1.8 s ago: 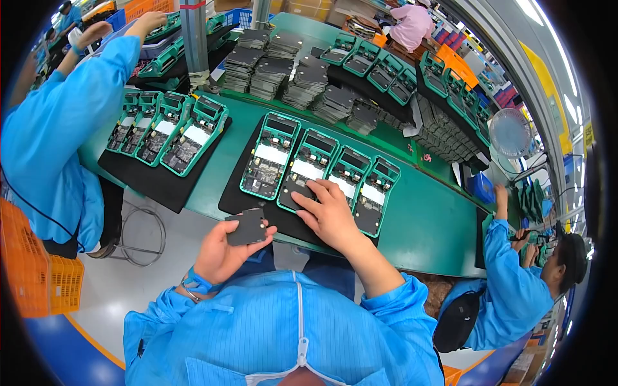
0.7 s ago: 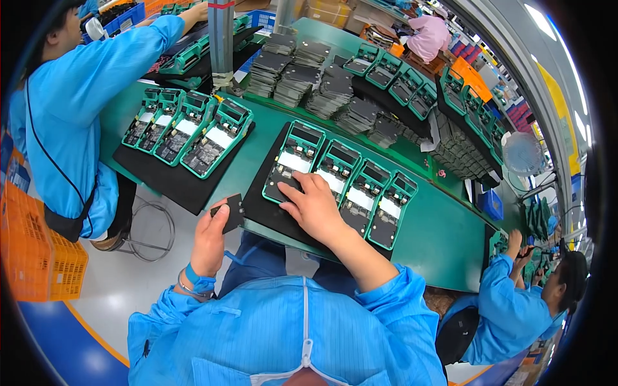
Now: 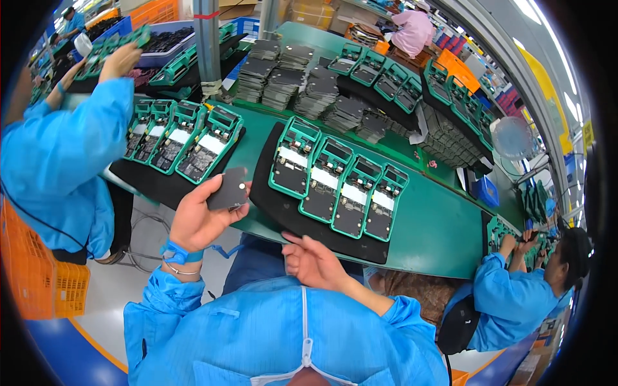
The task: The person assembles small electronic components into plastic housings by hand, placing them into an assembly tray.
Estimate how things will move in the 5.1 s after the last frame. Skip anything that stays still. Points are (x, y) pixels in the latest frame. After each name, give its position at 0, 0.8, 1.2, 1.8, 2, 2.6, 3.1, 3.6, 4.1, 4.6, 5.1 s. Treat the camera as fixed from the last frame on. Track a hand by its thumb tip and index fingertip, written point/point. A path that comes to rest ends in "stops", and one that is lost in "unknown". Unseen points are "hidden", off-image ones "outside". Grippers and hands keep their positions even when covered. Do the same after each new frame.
black tray of four green housings: (333, 191) (353, 209) (413, 223) (435, 221) stops
black tray of four green housings: (176, 145) (176, 145) (176, 145) (176, 145) (176, 145) (167, 146) (197, 159) (208, 156) (196, 150) stops
bunch of dark grey plates: (228, 189) (264, 230) (366, 247) (248, 232) (220, 242) (181, 245) (121, 209) (140, 133) (129, 154) (136, 191) (160, 198)
left hand: (216, 177)/(239, 173) (257, 217)/(274, 215) (364, 233)/(373, 235) (238, 224)/(254, 219) (211, 239)/(226, 228) (173, 247)/(183, 235) (117, 206)/(128, 198) (137, 127)/(146, 122) (127, 148)/(141, 149) (130, 177)/(152, 184) (156, 173)/(178, 183)
right hand: (305, 241)/(286, 240) (369, 253)/(347, 259) (428, 262)/(416, 262) (416, 247)/(430, 240) (306, 209)/(304, 194) (215, 167)/(216, 171) (275, 192)/(279, 196) (285, 189)/(294, 178) (274, 130)/(283, 113) (255, 98)/(263, 73) (168, 217)/(161, 178)

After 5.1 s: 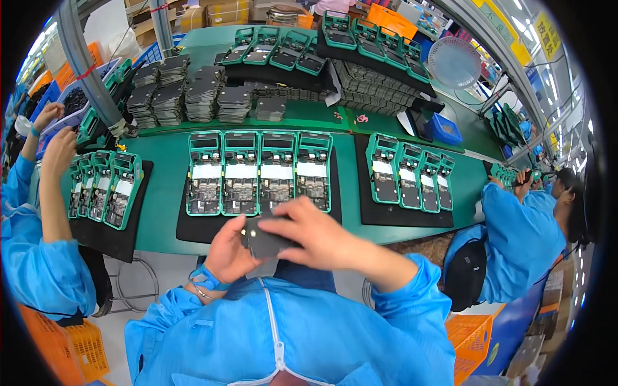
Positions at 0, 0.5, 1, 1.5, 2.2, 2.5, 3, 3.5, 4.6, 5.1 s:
bunch of dark grey plates: (259, 239) (274, 246) (256, 248) (263, 244) (224, 247) (227, 245) (217, 249) (218, 247) (199, 245) (192, 249)
dark grey plate: hidden (308, 224) (314, 191) stops
left hand: (241, 218)/(271, 217) (268, 244)/(285, 229) (251, 245)/(263, 228) (257, 240)/(267, 227) (215, 246)/(235, 231) (218, 243)/(235, 230) (207, 245)/(225, 232) (207, 245)/(226, 231) (191, 241)/(208, 228) (185, 245)/(200, 231)
right hand: (284, 251)/(265, 218) (322, 235)/(311, 218) (323, 212)/(310, 199) (286, 263)/(271, 236) (289, 217)/(275, 203) (275, 206)/(278, 201) (266, 182)/(272, 180) (274, 210)/(260, 191) (259, 212)/(246, 199) (249, 210)/(244, 200)

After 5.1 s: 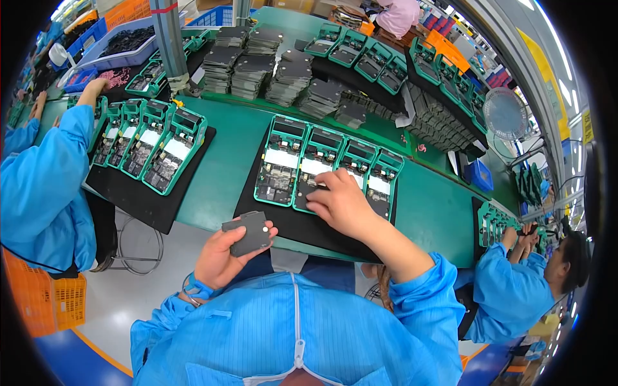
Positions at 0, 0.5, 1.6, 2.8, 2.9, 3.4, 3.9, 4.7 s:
black tray of four green housings: (323, 179) (323, 179) (323, 179) (323, 179) (323, 179) (323, 179) (323, 179) (377, 200)
bunch of dark grey plates: (247, 234) (245, 235) (255, 231) hidden hidden (211, 230) (213, 222) (296, 201)
right hand: (312, 208)/(309, 198) (295, 193)/(306, 198) (285, 241)/(273, 215) (288, 204)/(278, 189) (287, 206)/(277, 190) (248, 324)/(218, 297) outside (389, 253)/(393, 254)

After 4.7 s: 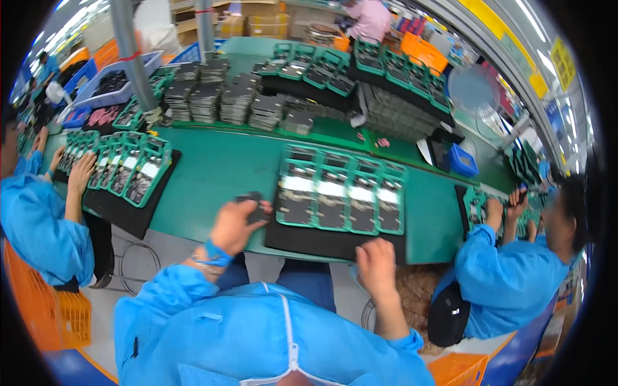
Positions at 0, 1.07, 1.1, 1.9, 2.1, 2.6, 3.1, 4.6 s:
black tray of four green housings: (340, 201) (309, 200) stops
black tray of four green housings: (130, 174) (130, 174) (130, 174) (148, 180) (150, 178) (108, 166) stops
bunch of dark grey plates: (253, 208) (142, 268) (142, 266) (99, 234) (109, 216) (139, 235) (116, 227) (112, 215)
dark grey plate: hidden hidden hidden hidden hidden (137, 226) (154, 203) hidden
left hand: (256, 204)/(264, 202) (136, 265)/(144, 256) (136, 264)/(145, 254) (94, 239)/(109, 224) (105, 219)/(121, 208) (135, 224)/(154, 230) (110, 226)/(127, 220) (107, 209)/(122, 209)
right hand: (360, 253)/(365, 253) (170, 187)/(171, 191) (170, 185)/(171, 190) (223, 200)/(226, 205) (229, 206)/(234, 206) (162, 252)/(158, 225) (174, 231)/(170, 211) (154, 209)/(150, 193)

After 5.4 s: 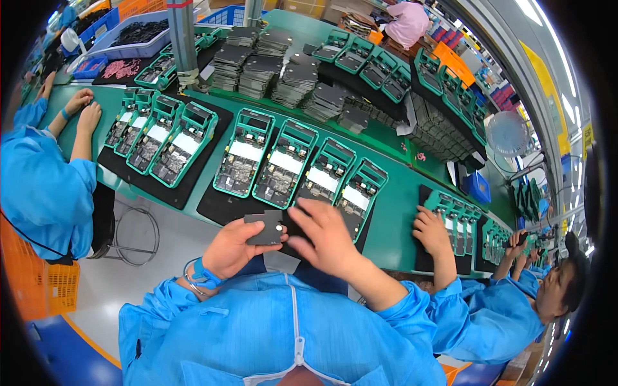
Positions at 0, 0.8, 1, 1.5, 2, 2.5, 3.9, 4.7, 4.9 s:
black tray of four green housings: (295, 176) (295, 176) (295, 176) (295, 176) (295, 176) (295, 176) (295, 176) (336, 185) (337, 185)
bunch of dark grey plates: (353, 120) (353, 120) (353, 120) (356, 115) (360, 116) (260, 249) (222, 234) (219, 209) (224, 218)
dark grey plate: (295, 224) (276, 188) (306, 189) stops
left hand: (260, 224)/(277, 221) (238, 239)/(238, 217) (244, 241)/(246, 216) (260, 245)/(261, 224) (276, 251)/(276, 232) (250, 238)/(270, 228) (217, 225)/(233, 213) (194, 197)/(212, 181) (200, 205)/(216, 191)
right hand: (296, 244)/(292, 214) (284, 215)/(277, 191) (307, 191)/(305, 173) (356, 132)/(355, 108) (356, 140)/(358, 115) (281, 261)/(269, 237) (260, 276)/(248, 270) (345, 227)/(319, 242) (342, 233)/(321, 245)

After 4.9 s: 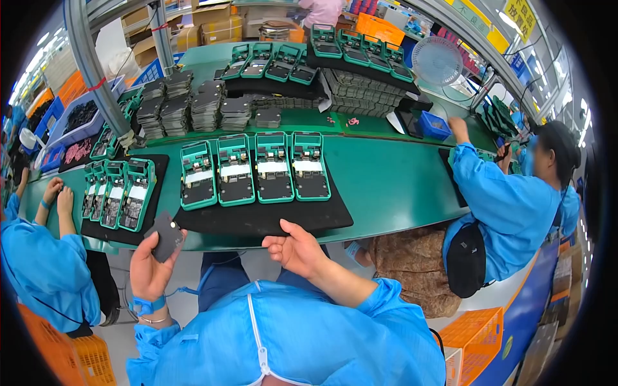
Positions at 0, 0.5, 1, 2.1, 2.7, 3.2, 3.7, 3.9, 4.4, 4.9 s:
black tray of four green housings: (256, 179) (365, 191) (366, 211) stops
black tray of four green housings: (119, 196) (119, 196) (119, 196) (119, 196) (116, 192) (122, 194) (190, 194) (229, 189) (247, 188) (231, 201)
bunch of dark grey plates: (165, 236) (259, 256) (204, 253) (163, 286) (166, 289) (168, 293) (175, 289) (183, 282) (215, 261) (255, 266)
left hand: (153, 236)/(164, 221) (250, 252)/(265, 243) (207, 247)/(218, 235) (165, 278)/(173, 266) (170, 280)/(176, 268) (170, 283)/(175, 271) (177, 280)/(183, 267) (186, 273)/(192, 260) (219, 254)/(226, 238) (263, 249)/(267, 237)
right hand: (286, 220)/(268, 238) (384, 226)/(368, 239) (422, 212)/(417, 210) (171, 188)/(175, 192) (164, 187)/(168, 191) (170, 190)/(174, 190) (264, 194)/(271, 194) (303, 193)/(305, 200) (318, 201)/(327, 200) (268, 266)/(258, 246)

